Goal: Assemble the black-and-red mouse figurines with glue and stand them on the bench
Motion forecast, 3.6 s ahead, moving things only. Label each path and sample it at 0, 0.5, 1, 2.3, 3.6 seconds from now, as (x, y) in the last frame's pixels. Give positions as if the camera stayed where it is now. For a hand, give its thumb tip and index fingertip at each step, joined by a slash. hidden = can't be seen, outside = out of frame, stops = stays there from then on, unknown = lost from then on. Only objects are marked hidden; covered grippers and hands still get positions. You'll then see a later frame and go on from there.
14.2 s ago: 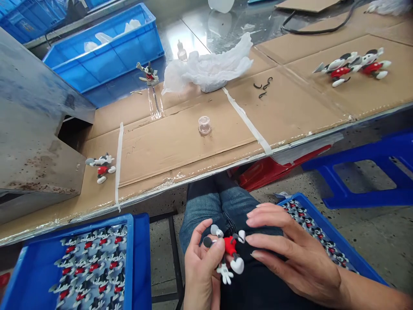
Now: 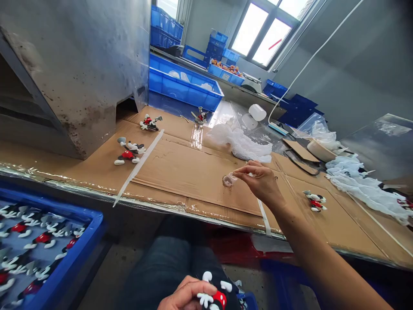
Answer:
black-and-red mouse figurine: hidden hidden (203, 260) (202, 286) (204, 291)
small black tail piece: (232, 175) (238, 176) (246, 211) (219, 282) (216, 283)
right hand: (235, 170)/(234, 175) (239, 171)/(239, 176) (247, 209)/(245, 215) (222, 277)/(221, 289) (220, 277)/(218, 293)

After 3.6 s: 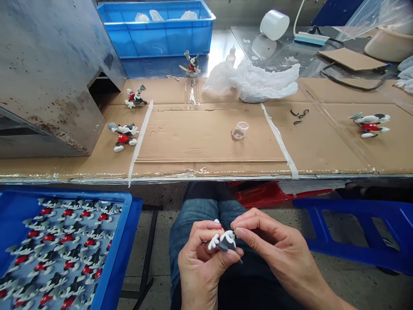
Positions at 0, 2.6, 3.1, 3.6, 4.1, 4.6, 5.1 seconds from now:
black-and-red mouse figurine: (222, 239) hidden hidden (236, 238) (235, 240) (239, 245) (246, 256)

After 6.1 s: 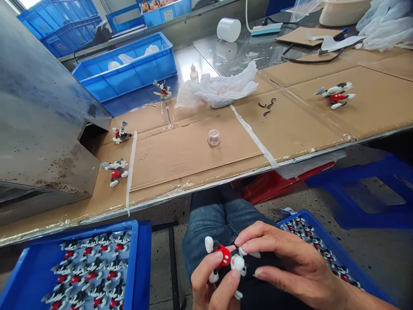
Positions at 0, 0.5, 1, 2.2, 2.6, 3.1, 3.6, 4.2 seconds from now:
black-and-red mouse figurine: (229, 259) (230, 264) (229, 262) (224, 250) (224, 255) (225, 255) (227, 257) (221, 244)
left hand: (227, 272)/(236, 276) (235, 271)/(238, 280) (236, 278)/(232, 272) (246, 275)/(229, 255) (245, 274)/(233, 258) (245, 273)/(236, 261) (247, 273)/(237, 262) (238, 265)/(220, 250)
right hand: (256, 267)/(243, 253) (252, 276)/(244, 262) (250, 288)/(239, 254) (253, 252)/(245, 256) (254, 257)/(244, 264) (256, 260)/(247, 266) (258, 261)/(249, 268) (244, 258)/(235, 241)

